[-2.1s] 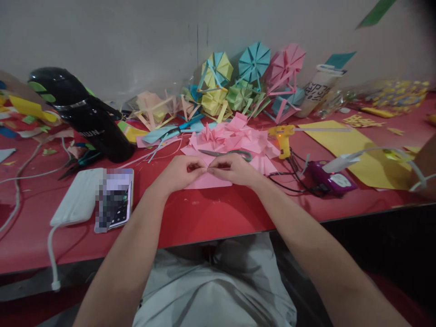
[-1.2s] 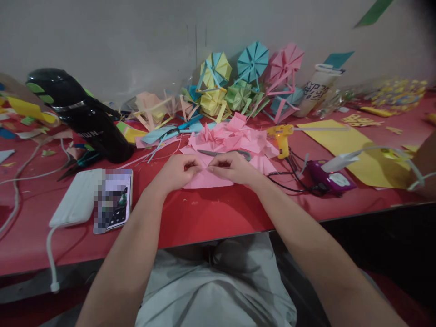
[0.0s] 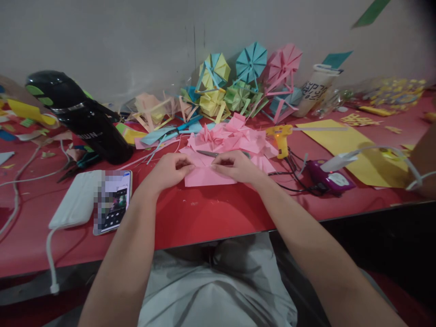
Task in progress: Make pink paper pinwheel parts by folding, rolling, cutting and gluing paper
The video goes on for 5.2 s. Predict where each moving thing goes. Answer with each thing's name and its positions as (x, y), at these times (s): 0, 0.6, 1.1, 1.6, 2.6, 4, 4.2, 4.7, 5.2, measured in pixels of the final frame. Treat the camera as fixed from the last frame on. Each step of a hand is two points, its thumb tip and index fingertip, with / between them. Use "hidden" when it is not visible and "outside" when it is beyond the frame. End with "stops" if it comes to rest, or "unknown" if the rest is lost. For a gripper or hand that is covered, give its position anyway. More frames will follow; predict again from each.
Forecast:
left hand: (194, 168)/(194, 170) (194, 166)/(193, 168) (195, 167)/(195, 168) (203, 169)/(204, 171) (201, 172)/(203, 173) (206, 174)/(205, 169) (208, 172)/(205, 168) (208, 168)/(206, 165) (203, 167)/(207, 166)
right hand: (212, 167)/(213, 172) (213, 166)/(216, 170) (213, 166)/(215, 170) (210, 169)/(209, 171) (209, 171)/(204, 173) (205, 171)/(205, 173) (206, 170)/(206, 173) (206, 166)/(208, 169) (207, 166)/(209, 168)

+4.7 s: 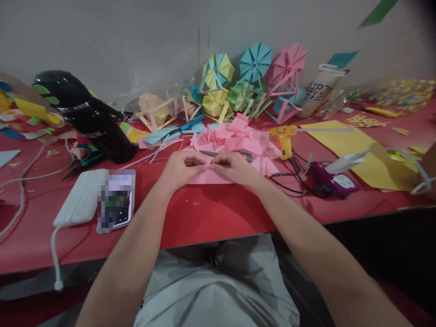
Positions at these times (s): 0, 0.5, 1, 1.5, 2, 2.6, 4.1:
left hand: (211, 168)/(209, 165) (206, 167)/(210, 166) (209, 170)/(208, 172) (209, 170)/(210, 171) (206, 168)/(207, 172) (207, 174)/(205, 176) (203, 169)/(202, 170)

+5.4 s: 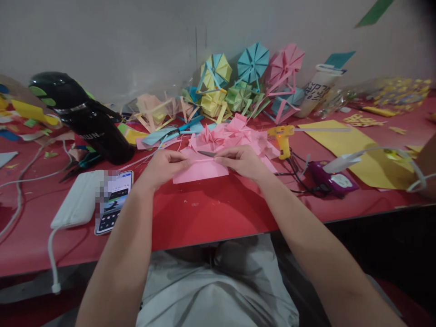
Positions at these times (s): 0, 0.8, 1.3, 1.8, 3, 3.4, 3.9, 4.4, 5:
pink paper sheet: (201, 170) (202, 168) (203, 168) (210, 165) (210, 170) (210, 171) (209, 175) (209, 178) (208, 179)
left hand: (195, 164)/(193, 165) (198, 166)/(194, 161) (196, 164)/(194, 158) (201, 158)/(204, 158) (209, 165)/(211, 161) (210, 166)/(207, 161) (208, 171)/(210, 170) (209, 173)/(209, 173) (210, 175)/(209, 174)
right hand: (214, 160)/(213, 160) (216, 159)/(214, 158) (217, 159)/(216, 157) (217, 156)/(216, 155) (212, 162)/(213, 160) (210, 164)/(212, 161) (209, 170)/(209, 167) (210, 171)/(209, 172) (209, 172)/(210, 174)

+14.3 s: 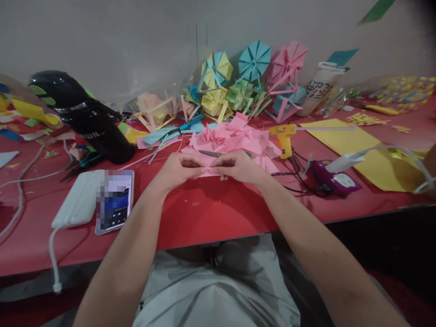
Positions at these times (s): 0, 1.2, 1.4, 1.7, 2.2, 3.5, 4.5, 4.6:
pink paper sheet: (208, 172) (207, 173) (207, 174) (206, 175) (206, 180) (213, 177) (209, 183) (209, 183)
left hand: (209, 172)/(205, 169) (209, 172)/(207, 173) (209, 176)/(207, 174) (208, 177)/(206, 176) (208, 182)/(204, 184) (211, 179)/(208, 167) (213, 198)/(206, 164) (213, 198)/(207, 165)
right hand: (210, 171)/(211, 171) (208, 172)/(210, 174) (208, 175)/(210, 175) (209, 177)/(210, 178) (210, 180)/(210, 178) (207, 169)/(216, 176) (203, 175)/(212, 182) (204, 175)/(212, 181)

